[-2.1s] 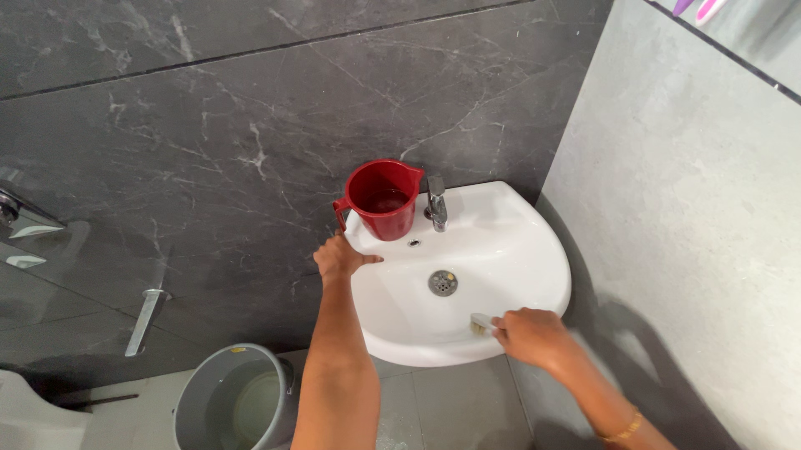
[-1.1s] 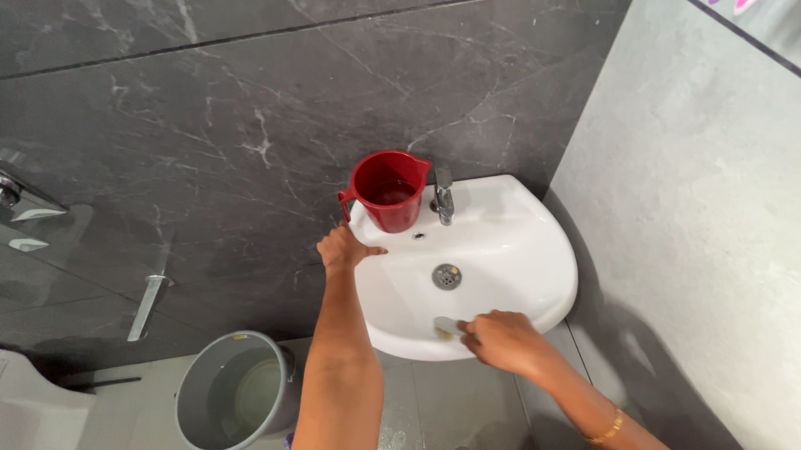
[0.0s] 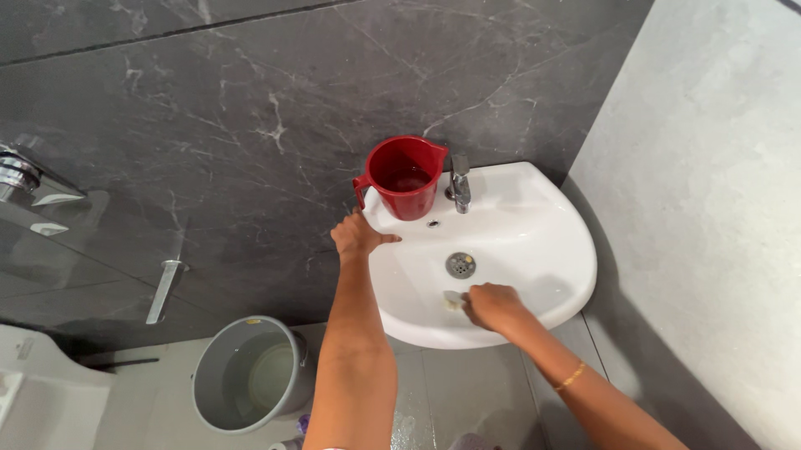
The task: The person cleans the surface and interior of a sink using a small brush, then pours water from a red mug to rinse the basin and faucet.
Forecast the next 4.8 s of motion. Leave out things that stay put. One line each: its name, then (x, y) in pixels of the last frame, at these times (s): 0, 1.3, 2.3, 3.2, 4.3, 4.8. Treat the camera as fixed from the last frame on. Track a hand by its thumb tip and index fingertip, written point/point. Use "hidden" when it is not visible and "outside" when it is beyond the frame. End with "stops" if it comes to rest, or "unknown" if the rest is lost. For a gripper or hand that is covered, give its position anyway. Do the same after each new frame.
small white scrub brush: (457, 300) (434, 304) (471, 314) (430, 308) (486, 301) (401, 281)
right hand: (464, 306)/(471, 306) (445, 312)/(446, 309) (489, 323)/(483, 315) (444, 311)/(449, 310) (497, 305)/(503, 304) (414, 294)/(410, 284)

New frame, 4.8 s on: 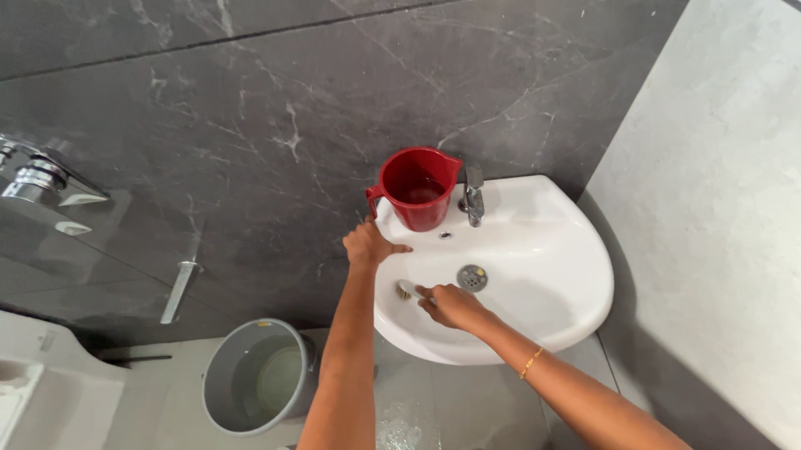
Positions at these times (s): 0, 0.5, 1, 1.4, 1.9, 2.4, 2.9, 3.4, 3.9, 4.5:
small white scrub brush: (411, 291) (398, 287) (393, 289) (393, 305) (384, 287) (389, 279) (403, 272) (421, 268) (418, 273) (424, 267)
right hand: (423, 304)/(419, 294) (414, 294)/(411, 288) (413, 301)/(411, 295) (412, 315)/(413, 312) (401, 299)/(397, 291) (404, 296)/(409, 293) (413, 291)/(409, 275) (429, 291)/(426, 275) (433, 291)/(425, 270) (443, 284)/(430, 265)

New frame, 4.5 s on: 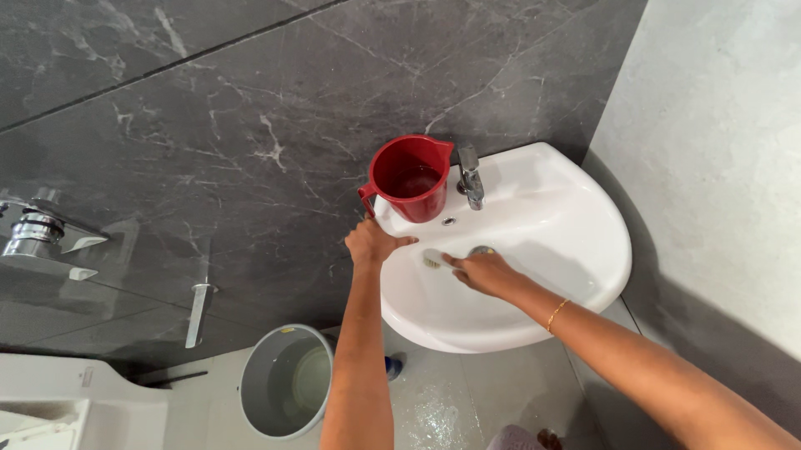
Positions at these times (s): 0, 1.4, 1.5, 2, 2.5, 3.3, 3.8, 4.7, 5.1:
small white scrub brush: (437, 259) (525, 261) (535, 238) (463, 280) (479, 267) (461, 252) (471, 254) (471, 281) (455, 283)
right hand: (458, 274)/(443, 256) (550, 262)/(527, 256) (565, 247)/(543, 239) (483, 287)/(466, 274) (499, 274)/(483, 263) (483, 263)/(471, 253) (494, 267)/(488, 260) (497, 275)/(484, 275) (482, 277)/(474, 275)

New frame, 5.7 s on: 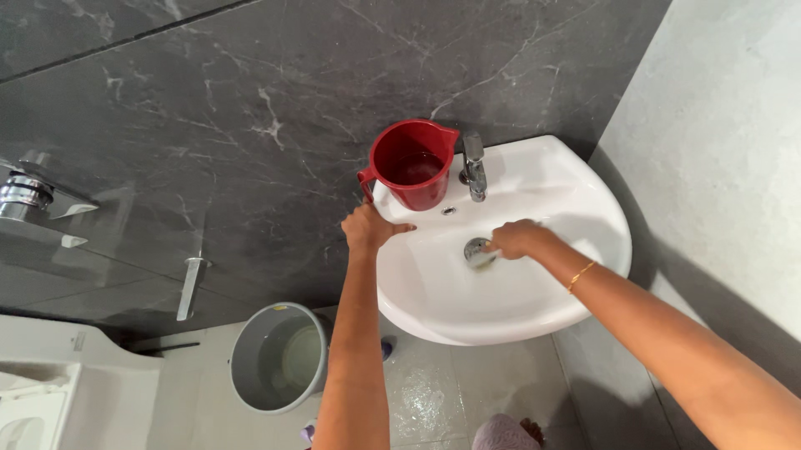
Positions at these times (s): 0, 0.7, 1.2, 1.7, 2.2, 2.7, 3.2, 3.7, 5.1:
small white scrub brush: (483, 259) (513, 262) (506, 267) (474, 279) (500, 259) (499, 284) (502, 286) (522, 277) (467, 285)
left hand: (416, 233)/(372, 204) (416, 230)/(372, 204) (415, 229)/(371, 204) (415, 230)/(372, 207) (415, 232)/(372, 208) (415, 232)/(370, 202) (416, 232)/(372, 204) (390, 248)/(353, 238) (395, 284)/(356, 268)
right hand: (502, 247)/(495, 246) (525, 259)/(510, 256) (536, 256)/(506, 255) (502, 275)/(488, 272) (524, 263)/(499, 257) (532, 277)/(502, 276) (542, 282)/(503, 279) (543, 285)/(530, 270) (482, 289)/(476, 280)

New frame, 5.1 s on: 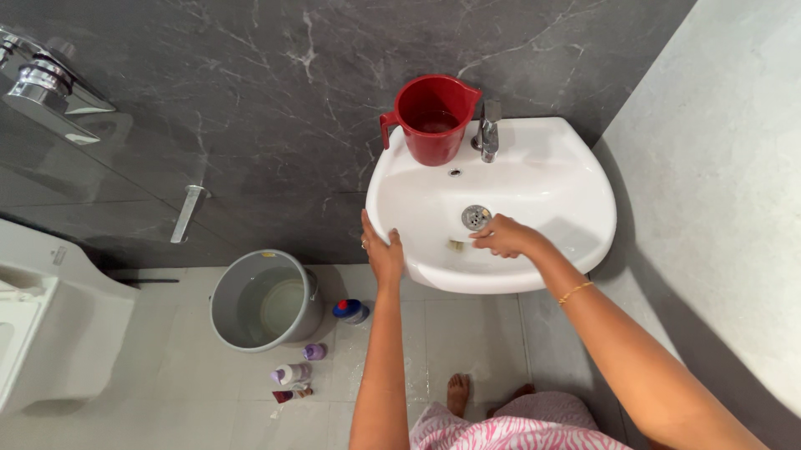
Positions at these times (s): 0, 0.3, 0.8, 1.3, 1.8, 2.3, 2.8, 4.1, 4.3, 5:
small white scrub brush: (461, 243) (454, 245) (456, 240) (481, 242) (495, 246) (493, 249) (493, 265) (481, 243) (474, 255) (491, 249)
left hand: (394, 233)/(360, 211) (396, 235)/(361, 211) (396, 234)/(361, 210) (396, 234)/(360, 210) (396, 234)/(359, 212) (402, 238)/(366, 215) (399, 248)/(362, 225) (392, 234)/(355, 211) stops
right hand: (475, 247)/(469, 240) (473, 252)/(470, 247) (471, 250)/(465, 236) (495, 249)/(495, 246) (505, 250)/(501, 244) (507, 252)/(502, 246) (506, 271)/(501, 262) (491, 248)/(490, 244) (492, 259)/(488, 253) (503, 253)/(501, 249)

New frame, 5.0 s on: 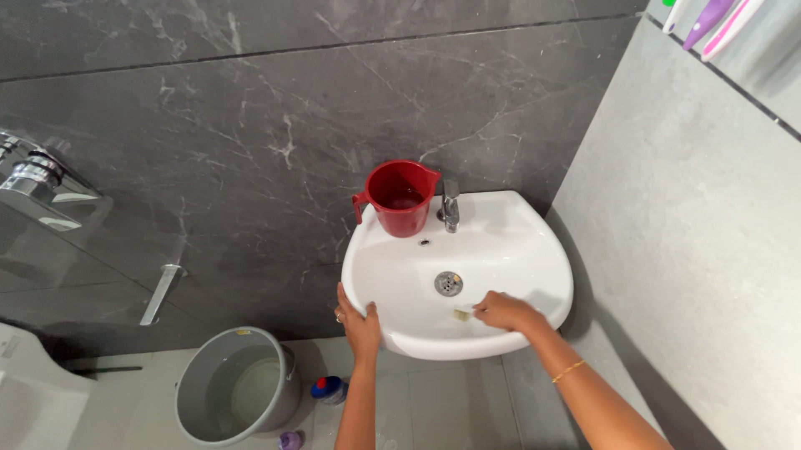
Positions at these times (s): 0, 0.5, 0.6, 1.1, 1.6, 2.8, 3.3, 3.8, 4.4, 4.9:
small white scrub brush: (466, 311) (475, 316) (477, 317) (486, 321) hidden (511, 305) (506, 310) (500, 314) (488, 319) (487, 318)
right hand: (477, 315)/(475, 311) (507, 305)/(506, 305) (513, 312)/(511, 313) (497, 326)/(493, 319) (512, 324)/(510, 325) (528, 310)/(522, 303) (501, 322)/(502, 324) (516, 314)/(513, 309) (512, 323)/(511, 318) (503, 322)/(499, 314)

